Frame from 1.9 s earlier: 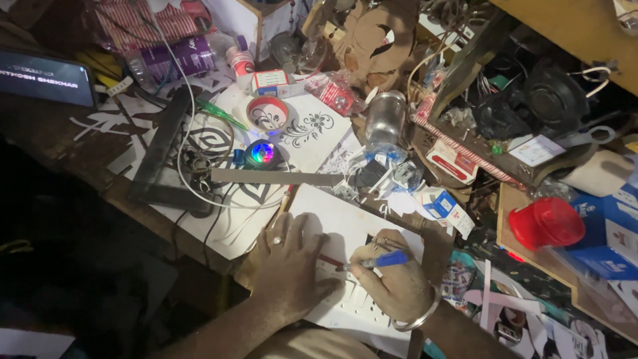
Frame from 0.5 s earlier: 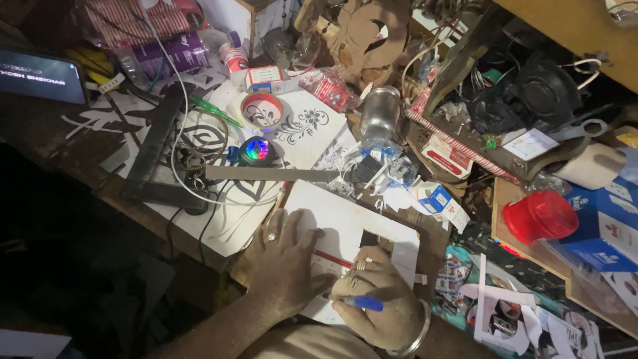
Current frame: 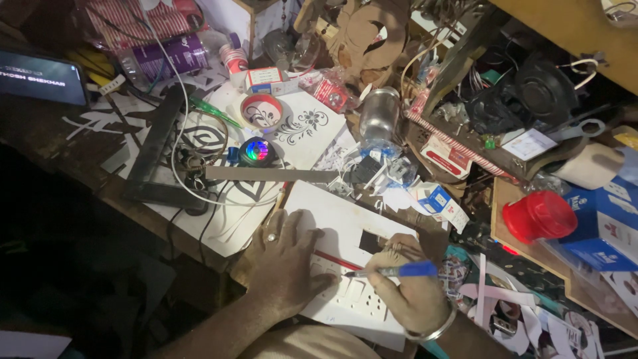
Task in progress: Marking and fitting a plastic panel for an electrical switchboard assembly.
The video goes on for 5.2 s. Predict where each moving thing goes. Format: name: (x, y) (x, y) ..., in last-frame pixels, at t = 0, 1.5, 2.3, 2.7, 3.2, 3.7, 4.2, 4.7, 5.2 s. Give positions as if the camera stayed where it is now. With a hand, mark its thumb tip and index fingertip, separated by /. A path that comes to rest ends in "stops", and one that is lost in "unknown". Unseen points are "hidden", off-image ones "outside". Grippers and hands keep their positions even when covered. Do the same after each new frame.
dark pen with blue end: (391, 271) (391, 301) (376, 310) (410, 275) (406, 276) (402, 281) (409, 314) (399, 314) (388, 317)
blue pen cap: (418, 269) (415, 302) (399, 316) (438, 274) (431, 276) (422, 283) (433, 317) (421, 316) (405, 322)
left hand: (332, 284)/(318, 228) (348, 289)/(331, 233) (347, 288)/(329, 234) (347, 289)/(332, 235) (365, 299)/(354, 237) stops
right hand: (372, 277)/(372, 274) (372, 303)/(371, 296) (357, 312)/(360, 301) (393, 280)/(391, 270) (389, 278)/(388, 272) (383, 283)/(387, 276) (386, 315)/(388, 308) (377, 317)/(379, 307) (369, 317)/(374, 309)

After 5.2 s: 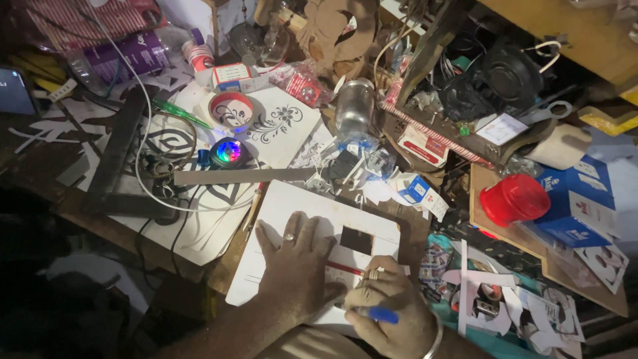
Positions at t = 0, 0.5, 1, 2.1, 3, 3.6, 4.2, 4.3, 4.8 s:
dark pen with blue end: (367, 312) (391, 270) (380, 266) (406, 273) (401, 285) (418, 307) (408, 273) (400, 269) (423, 310)
blue pen cap: (384, 315) (415, 267) (400, 262) (433, 270) (424, 289) (449, 311) (434, 270) (421, 265) (456, 315)
left hand: (342, 296)/(331, 235) (345, 294)/(330, 234) (344, 298)/(332, 236) (358, 293)/(338, 237) stops
right hand: (348, 314)/(352, 305) (372, 278)/(371, 269) (363, 272)/(365, 264) (390, 275)/(389, 269) (383, 288)/(385, 281) (396, 306)/(396, 298) (390, 275)/(389, 270) (382, 271)/(383, 266) (399, 308)/(398, 300)

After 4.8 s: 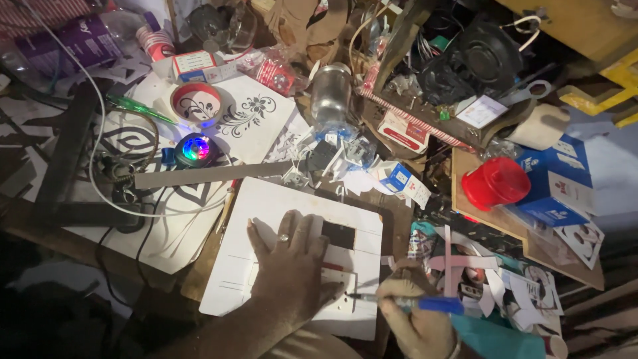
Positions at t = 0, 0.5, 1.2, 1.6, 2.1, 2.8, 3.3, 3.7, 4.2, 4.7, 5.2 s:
dark pen with blue end: (407, 302) (396, 314) (390, 330) (395, 293) (400, 286) (390, 264) (382, 245) (384, 264) (362, 271) (348, 263) (345, 180)
blue pen cap: (440, 305) (425, 317) (413, 341) (413, 333) (400, 307) (307, 262) (211, 215) (267, 256) (275, 262) (295, 260) (320, 178)
red pencil: (332, 266) (332, 266) (332, 266) (334, 267) (327, 258) (274, 156) stops
left hand: (342, 290)/(321, 234) (344, 289)/(321, 234) (342, 289)/(322, 233) (345, 277)/(323, 236) (305, 250)/(307, 223) (343, 325)/(349, 297) (175, 227)/(189, 246) (245, 268)/(251, 285) (258, 272)/(261, 290) (286, 267)/(284, 274) (221, 263)/(219, 262)
right hand: (383, 301)/(382, 294) (374, 316)/(374, 310) (364, 333)/(370, 325) (386, 293)/(381, 278) (382, 287)/(387, 262) (362, 306)/(363, 278) (393, 260)/(391, 248) (399, 292)/(391, 268) (374, 296)/(363, 276) (341, 271)/(329, 262) (399, 226)/(393, 223)

